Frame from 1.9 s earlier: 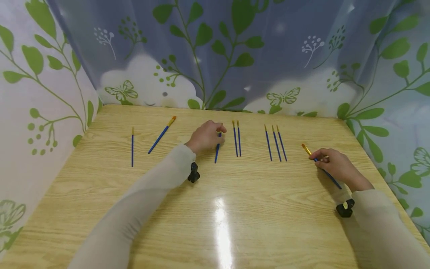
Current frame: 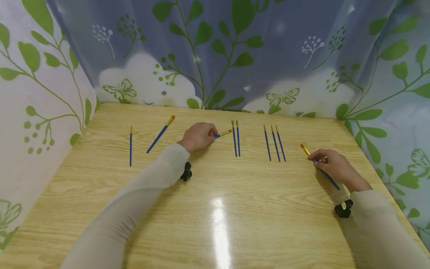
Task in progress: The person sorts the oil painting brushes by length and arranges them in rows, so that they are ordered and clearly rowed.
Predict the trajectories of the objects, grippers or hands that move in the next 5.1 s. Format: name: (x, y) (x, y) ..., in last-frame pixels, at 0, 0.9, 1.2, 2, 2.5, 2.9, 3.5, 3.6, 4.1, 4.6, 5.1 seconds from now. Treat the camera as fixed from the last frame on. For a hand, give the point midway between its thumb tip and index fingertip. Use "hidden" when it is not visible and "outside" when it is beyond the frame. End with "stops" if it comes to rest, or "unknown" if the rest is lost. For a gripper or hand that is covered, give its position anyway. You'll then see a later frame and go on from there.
blue paintbrush with rounded tip: (214, 137) (196, 136) (191, 139) (192, 151) stops
thin blue detail paintbrush: (131, 146) (131, 146) (131, 146) (131, 146) (131, 146) (131, 146) (131, 146) (131, 146) (124, 148) (123, 147) (121, 146)
left hand: (216, 137) (202, 128) (199, 132) (197, 145) (198, 146) (193, 142) (167, 137) (160, 137) (141, 142) (139, 145) (134, 142)

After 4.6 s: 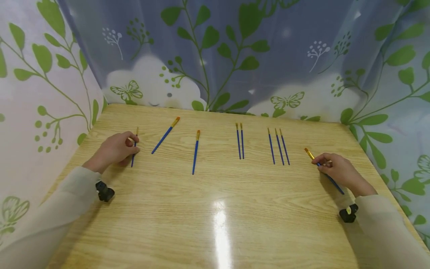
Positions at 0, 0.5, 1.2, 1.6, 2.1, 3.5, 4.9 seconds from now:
thin blue detail paintbrush: (134, 147) (132, 146) (130, 145) (129, 144) (128, 144) (132, 142) (144, 135)
left hand: (144, 145) (140, 143) (137, 144) (135, 144) (135, 144) (134, 144) (153, 136)

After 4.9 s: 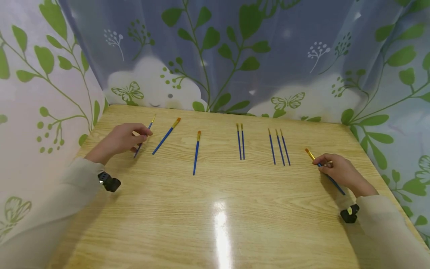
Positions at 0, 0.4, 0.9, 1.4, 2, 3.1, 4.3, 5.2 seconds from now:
thin blue detail paintbrush: (145, 136) (170, 133) (210, 135) (236, 140) (260, 142) (266, 145) stops
left hand: (153, 136) (178, 131) (214, 137) (239, 140) (261, 143) (267, 147) (263, 142) (214, 130)

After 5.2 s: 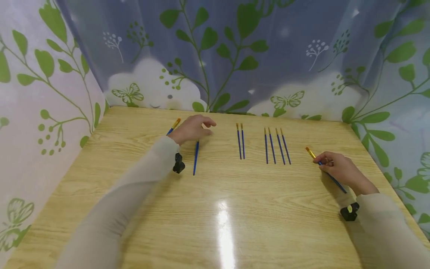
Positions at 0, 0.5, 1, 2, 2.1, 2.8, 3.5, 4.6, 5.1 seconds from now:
blue paintbrush with wide flat tip: (169, 132) (169, 132) (166, 135) (163, 135) (162, 135) (158, 134) (154, 138) (172, 146) (181, 149)
blue paintbrush with medium flat tip: (326, 169) (326, 169) (326, 168) (314, 159) (312, 158) (292, 154) (275, 152) (236, 150) (217, 148)
left hand: (214, 130) (187, 129) (177, 132) (174, 132) (173, 132) (170, 138) (170, 139) (183, 141) (189, 142)
right hand: (311, 162) (311, 162) (311, 162) (302, 158) (300, 157) (281, 153) (263, 147) (230, 142) (214, 141)

